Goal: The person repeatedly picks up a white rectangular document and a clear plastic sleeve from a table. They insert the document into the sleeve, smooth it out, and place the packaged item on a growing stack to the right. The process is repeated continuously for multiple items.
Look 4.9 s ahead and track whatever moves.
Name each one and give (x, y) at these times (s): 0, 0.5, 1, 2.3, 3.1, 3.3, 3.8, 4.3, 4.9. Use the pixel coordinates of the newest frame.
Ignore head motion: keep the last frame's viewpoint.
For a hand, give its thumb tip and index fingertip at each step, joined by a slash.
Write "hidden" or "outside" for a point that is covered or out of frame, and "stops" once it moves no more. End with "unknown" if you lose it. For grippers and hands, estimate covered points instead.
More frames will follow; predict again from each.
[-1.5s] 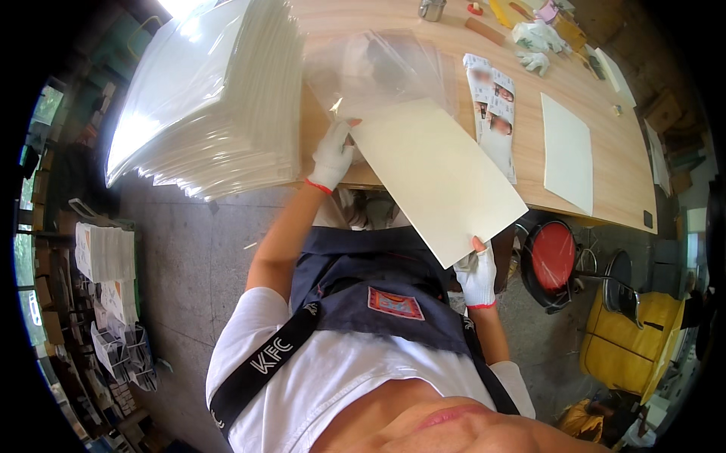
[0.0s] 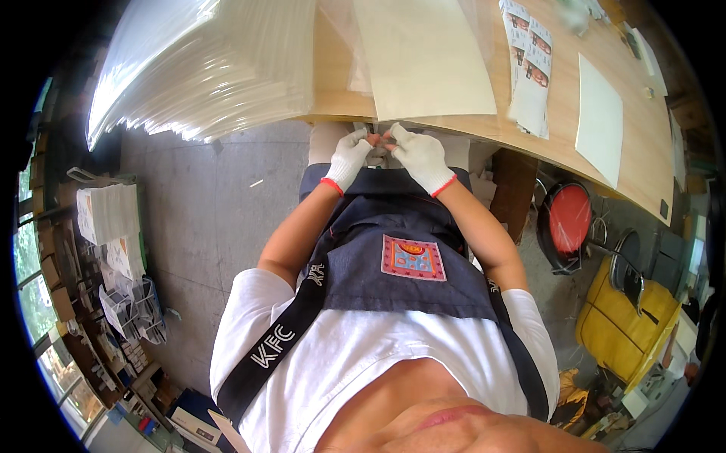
white paper sheet: (425, 51) (425, 51) (429, 61) (410, 82) stops
clear plastic sleeve: (422, 59) (418, 69) (420, 60) (410, 82) stops
white label backing strip: (534, 79) (534, 79) (534, 79) (512, 99) (510, 111) stops
printed portrait label: (538, 70) (538, 70) (538, 70) (514, 96) (519, 95) stops
printed portrait label: (540, 39) (540, 39) (540, 39) (518, 56) (520, 63) (522, 62) (518, 55) stops
left hand: (372, 137)/(377, 140) (359, 146)/(363, 151) (376, 139)/(373, 137) (489, 110)/(492, 114) (502, 120)/(506, 114) stops
right hand: (391, 146)/(396, 141) (543, 167)/(538, 167) (485, 147)/(486, 130) (506, 155)/(512, 150) (520, 109)/(519, 110) stops

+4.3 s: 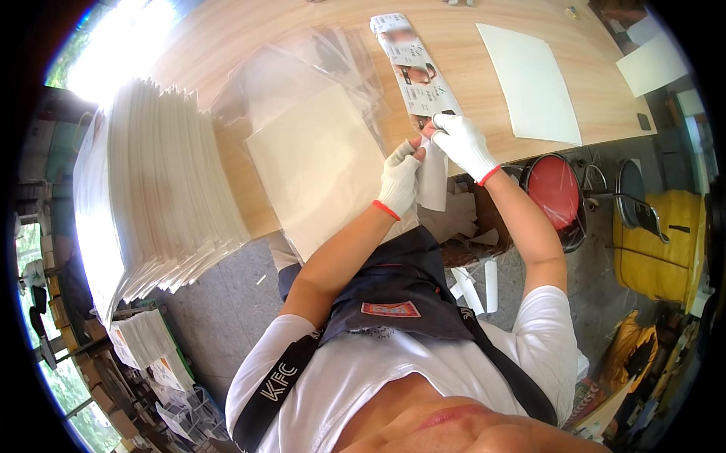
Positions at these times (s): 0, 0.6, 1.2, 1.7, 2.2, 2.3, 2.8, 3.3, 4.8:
white label backing strip: (429, 134) (432, 134) (430, 134) (431, 134) (432, 135) (435, 137) (434, 134) (439, 100) (439, 98)
printed portrait label: (428, 106) (430, 108) (430, 109) (432, 109) (433, 110) (436, 109) (432, 101) (454, 5) (338, 110)
printed portrait label: (415, 68) (418, 69) (417, 71) (420, 71) (422, 73) (431, 74) (428, 70) (423, 45) (423, 47)
left hand: (421, 149)/(422, 140) (419, 151)/(423, 141) (421, 148)/(421, 145) (421, 146)/(421, 141) (421, 150)/(422, 143) (421, 149)/(424, 141) (417, 147)/(419, 133) (423, 134)/(423, 120) (321, 139)/(303, 114)
right hand: (429, 131)/(432, 132) (428, 139)/(433, 137) (429, 133)/(433, 134) (428, 132)/(433, 131) (430, 135)/(433, 132) (432, 132)/(433, 132) (444, 120)/(442, 122) (456, 4)/(458, 4) (345, 100)/(345, 88)

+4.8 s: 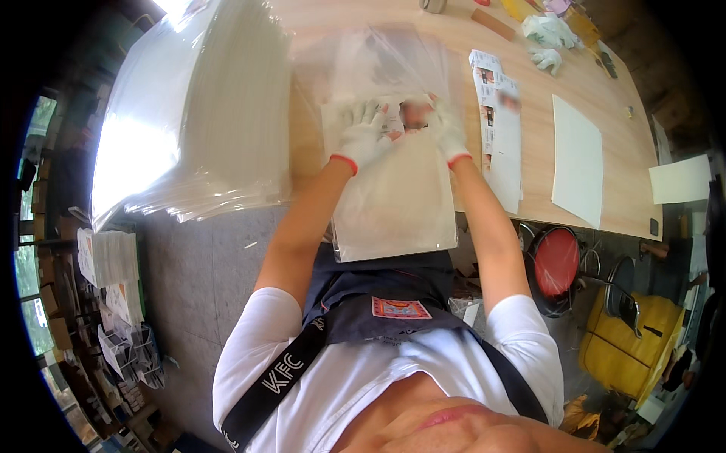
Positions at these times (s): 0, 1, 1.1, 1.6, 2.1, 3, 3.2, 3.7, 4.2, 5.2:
white paper sheet: (391, 172) (157, 120) (130, 98) (140, 130) stops
clear plastic sleeve: (391, 172) (157, 120) (130, 98) (140, 130) stops
white paper sheet: (577, 159) (577, 159) (577, 159) (577, 159) (577, 159) (505, 180) (463, 225) (450, 192) (427, 184) (383, 138)
clear plastic sleeve: hidden hidden hidden (387, 109) (387, 109) (366, 102) (374, 97) (369, 85) (370, 72) (393, 131)
left hand: (390, 135)/(382, 106) (78, 204)/(74, 162) (62, 183)/(67, 158) (148, 240)/(144, 230) (294, 229)/(294, 215) (353, 151)/(357, 136) (352, 151)/(359, 139) (347, 144)/(358, 134) (376, 132)/(368, 124) (383, 222)/(391, 220)
right hand: (428, 111)/(429, 101) (317, 94)/(311, 99) (222, 82)/(229, 87) (515, 163)/(515, 156) (562, 203)/(552, 199) (573, 232)/(563, 215) (546, 243)/(530, 229) (504, 244)/(495, 227) (475, 243)/(470, 225) (404, 208)/(390, 207)

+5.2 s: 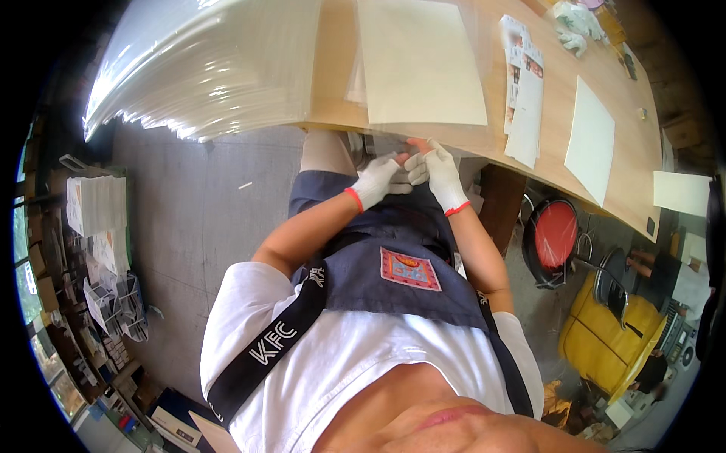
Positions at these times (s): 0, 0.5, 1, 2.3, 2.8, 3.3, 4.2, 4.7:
white paper sheet: (420, 62) (420, 62) (420, 62) (390, 116) (394, 123) stops
clear plastic sleeve: (420, 70) (422, 71) (415, 79) (388, 116) (394, 123) stops
white label backing strip: (528, 104) (528, 104) (528, 104) (538, 105) (529, 138) (544, 191) (536, 243) (516, 212)
printed portrait label: (533, 62) (533, 62) (533, 62) (534, 62) (512, 80) (536, 147) (519, 212) (582, 212)
left hand: (398, 159)/(406, 158) (363, 141)/(368, 145) (340, 151)/(341, 148) (326, 175)/(329, 170) (452, 140)/(450, 138) (512, 177)/(509, 176) (517, 214)/(519, 211) (491, 205)/(501, 198)
right hand: (424, 145)/(410, 143) (377, 150)/(380, 142) (526, 252)/(531, 245) (501, 153)/(511, 133) (501, 210)/(504, 195) (520, 215)/(532, 204) (537, 210)/(536, 209) (611, 220)/(610, 220)

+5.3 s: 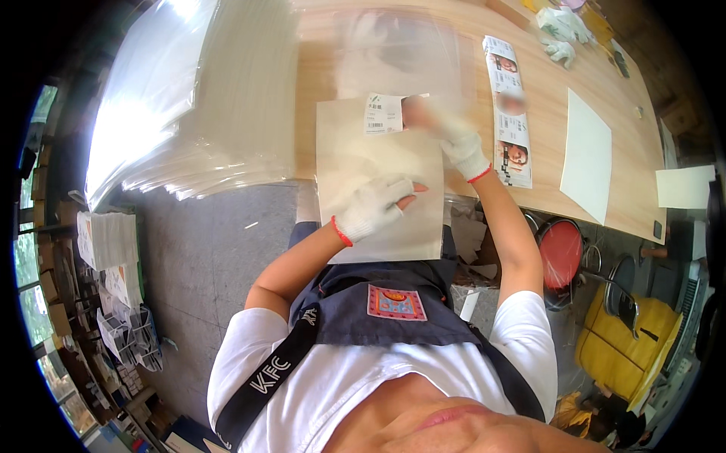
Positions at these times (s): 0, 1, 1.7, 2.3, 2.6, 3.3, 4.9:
white paper sheet: (379, 176) (380, 179) (220, 104) (141, 82) stops
clear plastic sleeve: (379, 176) (380, 179) (220, 104) (141, 82) stops
white paper sheet: (586, 153) (586, 153) (586, 153) (586, 153) (586, 153) (577, 150) (462, 195)
printed portrait label: (397, 113) (398, 120) outside hidden hidden hidden hidden
left hand: (411, 200)/(421, 191) (331, 225)/(310, 200) (121, 217)/(105, 173) (96, 210)/(77, 209) (317, 227)/(308, 198) (408, 126)/(413, 103) (356, 137)/(370, 125)
right hand: (433, 131)/(429, 123) (450, 241)/(456, 240) (386, 150)/(390, 167) (397, 84)/(387, 88) (571, 202)/(580, 205) (589, 205)/(593, 215) (523, 256)/(512, 243)

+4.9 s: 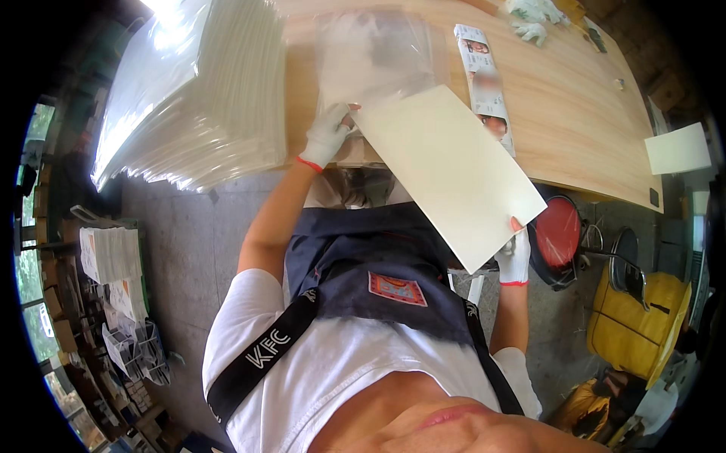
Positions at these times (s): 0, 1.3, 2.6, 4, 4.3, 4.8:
white paper sheet: (448, 170) (420, 162) (402, 107) (389, 119) (394, 111) (394, 111)
clear plastic sleeve: (374, 68) (371, 67) (402, 115) (389, 119) (394, 111) (394, 111)
left hand: (342, 123)/(354, 111) (374, 121)/(373, 112) (348, 187)/(356, 189) (320, 171)/(316, 167) (365, 146)/(365, 138) (460, 136)/(460, 137)
right hand: (516, 223)/(503, 211) (489, 212)/(481, 200) (360, 192)/(365, 185) (452, 162)/(464, 156) (481, 145)/(490, 126) (477, 143)/(480, 139)

